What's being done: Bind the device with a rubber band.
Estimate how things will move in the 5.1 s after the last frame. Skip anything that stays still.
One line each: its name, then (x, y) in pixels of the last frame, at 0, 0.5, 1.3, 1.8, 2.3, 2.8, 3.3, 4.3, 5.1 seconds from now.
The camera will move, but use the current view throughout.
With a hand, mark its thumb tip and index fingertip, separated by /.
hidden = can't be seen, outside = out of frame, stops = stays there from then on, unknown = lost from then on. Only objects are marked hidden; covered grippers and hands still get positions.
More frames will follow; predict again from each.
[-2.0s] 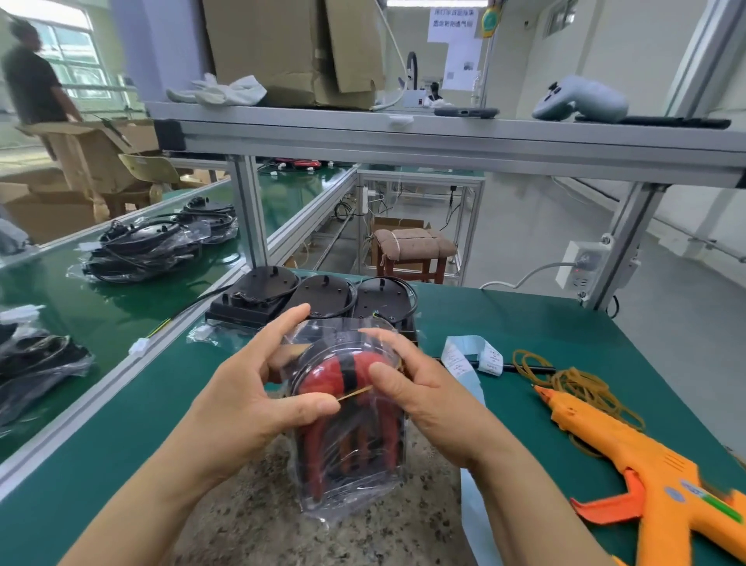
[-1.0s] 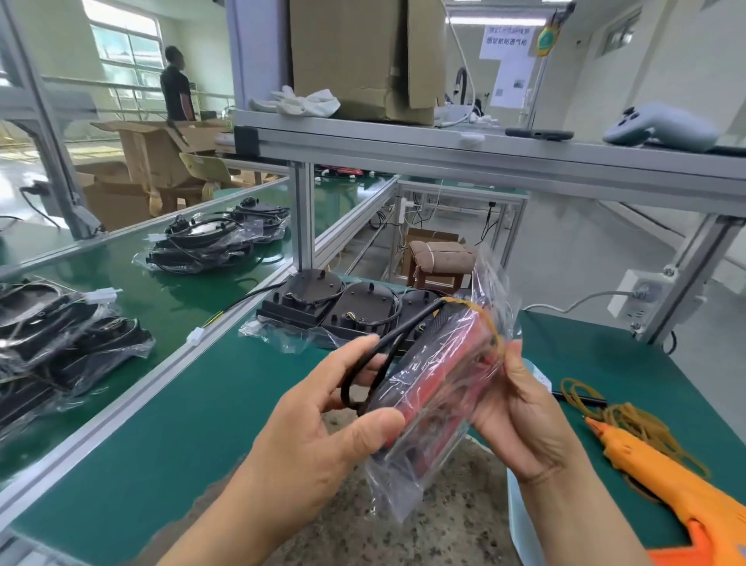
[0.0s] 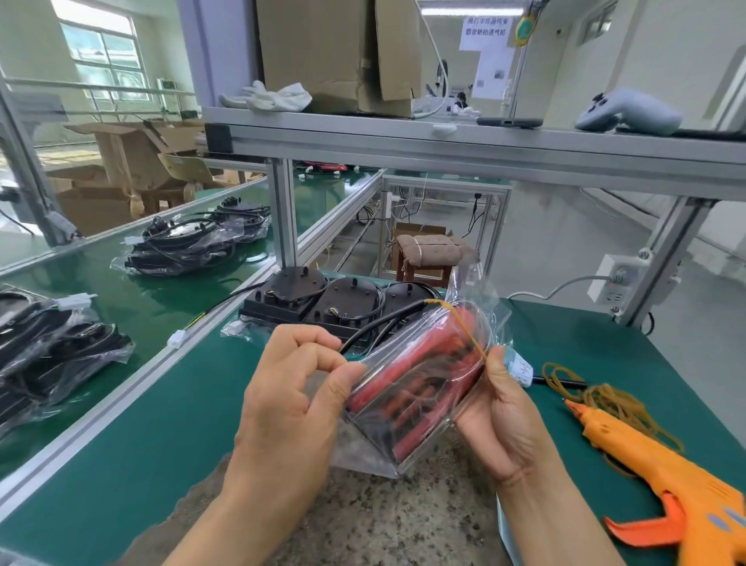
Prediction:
red and black device in a plastic bag: (414, 383) (413, 380) (377, 396) (374, 364) (398, 452) (411, 455) (412, 458) (413, 463) (402, 456)
yellow rubber band: hidden hidden hidden hidden hidden (559, 373) (602, 341) (376, 351) (372, 386)
light blue label strip: (519, 371) (519, 371) (519, 371) (519, 371) (513, 413) (515, 392) stops
left hand: (360, 367)/(355, 386) (377, 400)/(334, 320) (371, 449)/(386, 376) (374, 392)/(374, 314) (402, 370)/(412, 361) (406, 367)/(400, 359) (395, 365)/(395, 366) (346, 325)/(344, 340) (332, 357)/(334, 405)
right hand: (488, 344)/(451, 329) (485, 352)/(445, 335) (468, 365)/(467, 356) (397, 400)/(418, 303) (526, 354)/(515, 356) (565, 379)/(575, 391) (600, 337)/(595, 342) (386, 349)/(390, 348) (413, 336)/(406, 382)

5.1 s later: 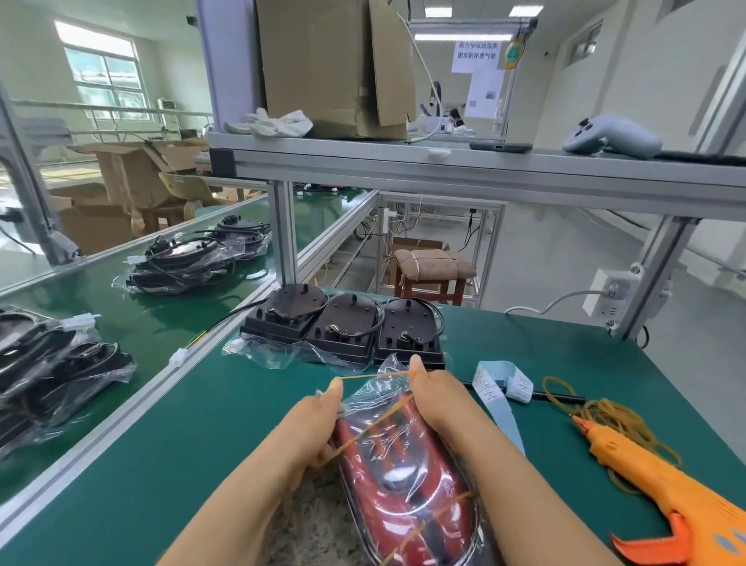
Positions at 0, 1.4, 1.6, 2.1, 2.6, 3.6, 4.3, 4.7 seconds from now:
red and black device in a plastic bag: (404, 473) (402, 435) (400, 440) (406, 436) (413, 427) (404, 422) (393, 421) (384, 417)
yellow rubber band: (373, 403) (410, 431) (409, 435) (408, 425) (442, 399) (445, 391) (418, 409) (415, 399)
left hand: (334, 374)/(336, 422) (376, 375)/(376, 384) (377, 342)/(380, 378) (361, 423)/(378, 386) (441, 409)/(419, 335) (416, 396)/(392, 334) (401, 407)/(400, 339) (395, 404)/(381, 330)
right hand: (413, 353)/(407, 399) (455, 358)/(432, 334) (453, 356)/(430, 338) (458, 371)/(443, 341) (442, 371)/(426, 334) (486, 404)/(449, 365) (403, 356)/(395, 341) (389, 362)/(384, 371)

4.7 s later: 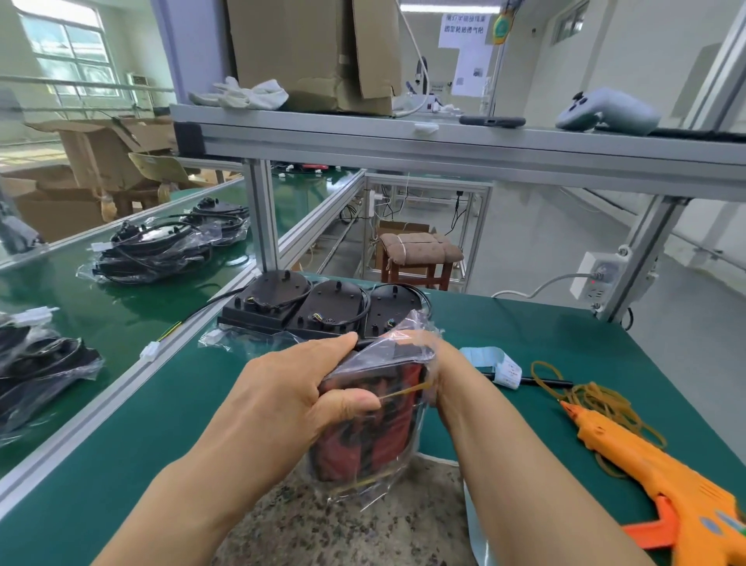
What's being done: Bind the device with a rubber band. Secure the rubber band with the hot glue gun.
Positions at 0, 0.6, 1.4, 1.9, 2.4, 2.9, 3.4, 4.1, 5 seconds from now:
red and black device in a plastic bag: (368, 418) (344, 406) (345, 398) (360, 405) (374, 389) (313, 334) (390, 424) (379, 440) (379, 440)
yellow rubber band: (402, 391) (361, 378) (330, 375) (350, 373) (372, 350) (306, 305) (395, 413) (381, 437) (381, 437)
orange hot glue gun: (664, 476) (664, 476) (664, 476) (664, 476) (664, 476) (664, 476) (664, 476) outside outside
light blue label strip: (490, 368) (490, 368) (490, 368) (490, 368) (490, 368) (490, 367) (425, 385) stops
speckled grey cloth mat: (367, 519) (367, 519) (367, 519) (367, 519) (367, 519) (364, 494) (402, 491) (421, 503) (421, 503)
left hand: (380, 403)/(365, 321) (330, 370)/(333, 328) (290, 348)/(284, 317) (283, 318)/(289, 299) (355, 403)/(353, 373) (308, 360)/(297, 336) (360, 427)/(373, 396) (318, 433)/(361, 426) (323, 435)/(362, 425)
right hand: (374, 353)/(370, 362) (380, 345)/(353, 339) (350, 411)/(351, 382) (382, 406)/(371, 364) (398, 402)/(394, 348) (418, 445)/(422, 355) (457, 406)/(451, 388) (623, 474)/(673, 494) (595, 501)/(559, 416)

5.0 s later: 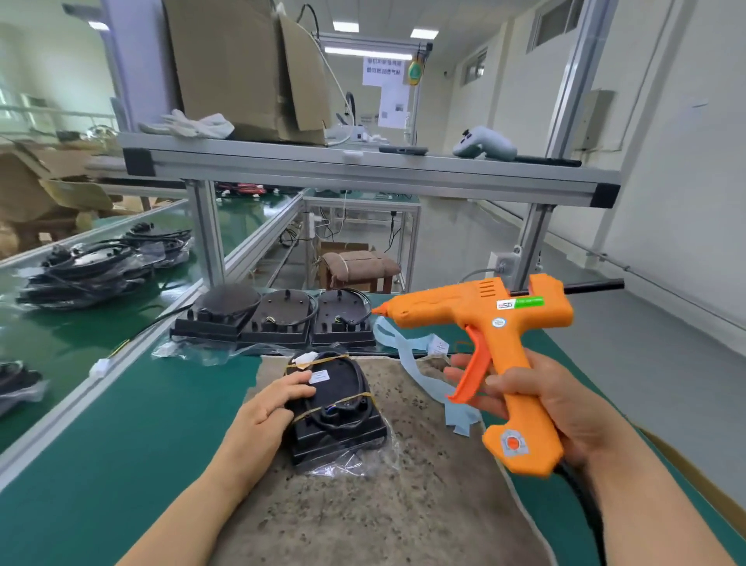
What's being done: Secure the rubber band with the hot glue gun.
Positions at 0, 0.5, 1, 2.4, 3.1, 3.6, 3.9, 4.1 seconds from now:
orange hot glue gun: (495, 333) (438, 331) (434, 348) (386, 340) (380, 338) (376, 341) (387, 343) (391, 342)
left hand: (285, 414)/(319, 397) (307, 404)/(310, 382) (324, 424)/(329, 401) (328, 426)/(324, 394) stops
right hand: (482, 398)/(462, 355) (446, 399)/(428, 361) (470, 438)/(437, 386) (437, 430)/(418, 380) (456, 431)/(421, 379) (446, 425)/(419, 373) (455, 431)/(427, 377) (453, 429)/(426, 376)

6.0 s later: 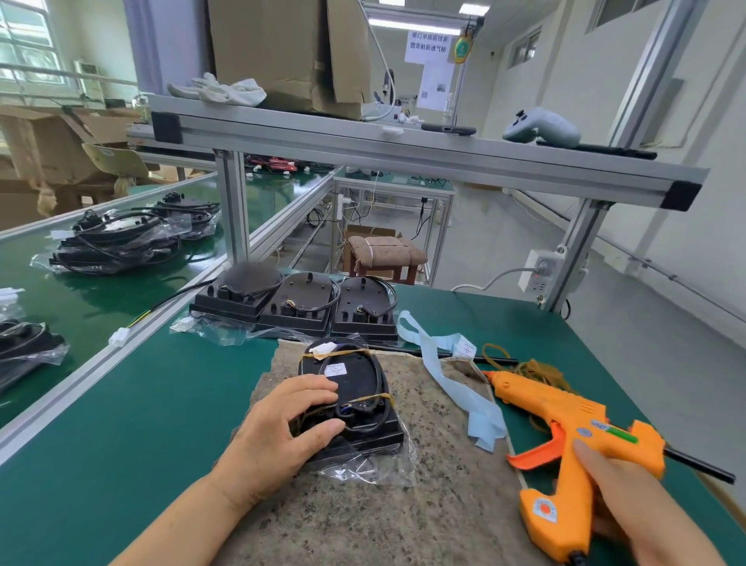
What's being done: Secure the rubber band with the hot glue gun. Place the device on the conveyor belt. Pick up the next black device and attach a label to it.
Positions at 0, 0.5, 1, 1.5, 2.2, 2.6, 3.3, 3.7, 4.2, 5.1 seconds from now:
red and black device in a plastic bag: (352, 403) (352, 403) (345, 407) (330, 371) (138, 310) outside outside outside hidden hidden
yellow rubber band: (361, 399) (361, 399) (336, 407) (327, 382) (123, 325) outside outside hidden hidden hidden
left hand: (345, 424)/(340, 398) (309, 345)/(311, 345) (322, 341)/(318, 351) (302, 315)/(296, 303) (86, 280)/(55, 248) outside outside outside (330, 293)/(322, 274) (368, 296)/(355, 297)

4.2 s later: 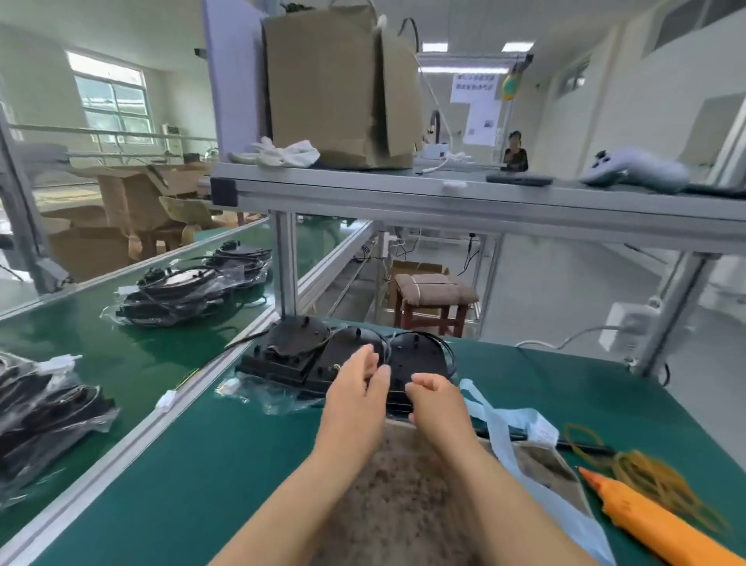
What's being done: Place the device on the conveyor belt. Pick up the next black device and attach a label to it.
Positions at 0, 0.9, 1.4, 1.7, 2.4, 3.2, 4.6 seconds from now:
black device with a cable: (417, 364) (424, 375) (434, 345) (451, 428) (412, 547) (455, 540) (466, 464)
left hand: (384, 366)/(374, 340) (424, 363)/(409, 361) (426, 356)/(419, 335) (447, 498)/(436, 444) (410, 393)/(433, 411) (420, 399)/(394, 414) (460, 528)/(476, 520)
right hand: (407, 390)/(402, 387) (452, 366)/(448, 376) (483, 336)/(485, 343) (502, 381)/(420, 407) (464, 514)/(406, 489) (489, 504)/(450, 472) (451, 508)/(472, 409)

